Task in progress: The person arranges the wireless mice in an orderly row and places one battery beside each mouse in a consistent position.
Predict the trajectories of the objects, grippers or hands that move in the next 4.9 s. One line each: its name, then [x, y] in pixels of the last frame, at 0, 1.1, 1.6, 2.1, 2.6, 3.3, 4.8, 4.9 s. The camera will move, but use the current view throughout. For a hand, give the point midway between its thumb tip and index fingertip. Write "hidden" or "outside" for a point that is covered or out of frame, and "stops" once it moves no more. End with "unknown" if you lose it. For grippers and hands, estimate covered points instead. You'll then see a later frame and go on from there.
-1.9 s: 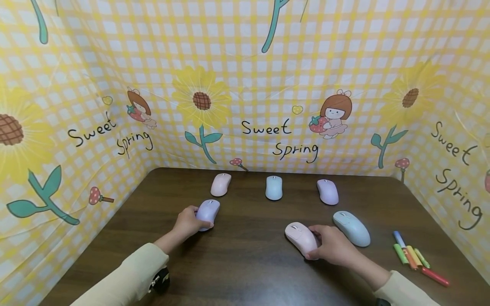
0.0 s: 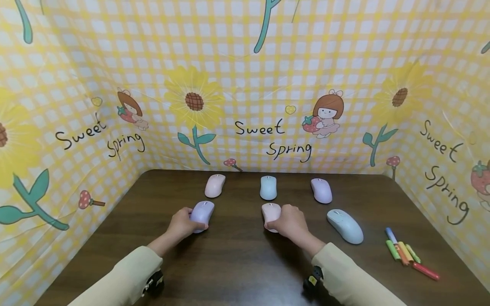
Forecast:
right hand: [264, 221] [256, 223] [256, 223] [256, 223] [258, 221] [278, 208] [335, 213] [336, 215]

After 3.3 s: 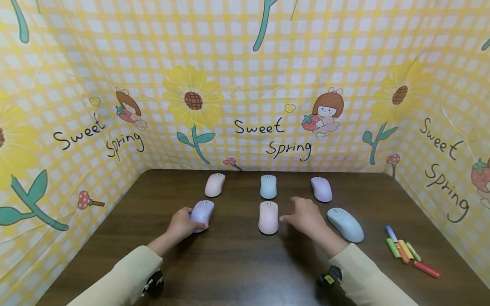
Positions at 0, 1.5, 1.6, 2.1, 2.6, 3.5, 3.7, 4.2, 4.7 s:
light blue wireless mouse: [345, 225] [345, 225] [345, 225] [345, 224] [344, 224] [341, 222] [338, 221] [333, 220] [331, 220]
right hand: [278, 208] [335, 211] [336, 213] [335, 220] [337, 222] [333, 221] [331, 222] [325, 222] [321, 223]

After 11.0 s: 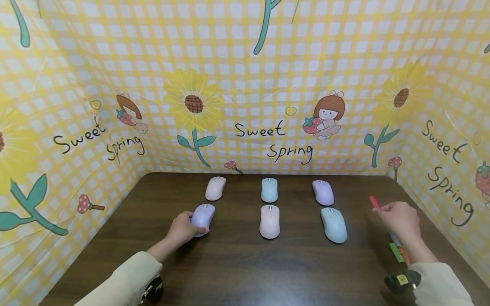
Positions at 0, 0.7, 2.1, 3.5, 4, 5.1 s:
red battery: [377, 206] [354, 199] [340, 199] stops
right hand: [366, 212] [345, 205] [333, 206] [331, 207] [333, 207] [361, 207]

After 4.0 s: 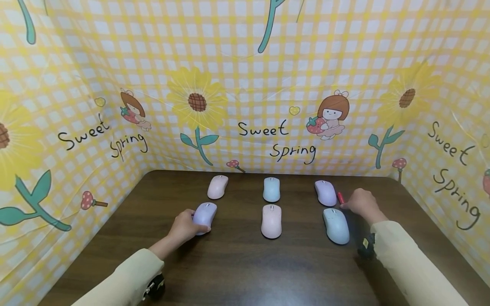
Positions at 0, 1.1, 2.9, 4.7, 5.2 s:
right hand: [336, 208] [364, 209] unknown

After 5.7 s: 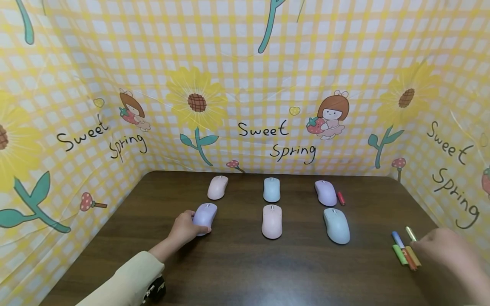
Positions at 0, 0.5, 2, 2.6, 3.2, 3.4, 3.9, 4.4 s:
yellow-green battery: hidden [386, 217] [318, 189] [295, 189] [288, 193] [287, 194] stops

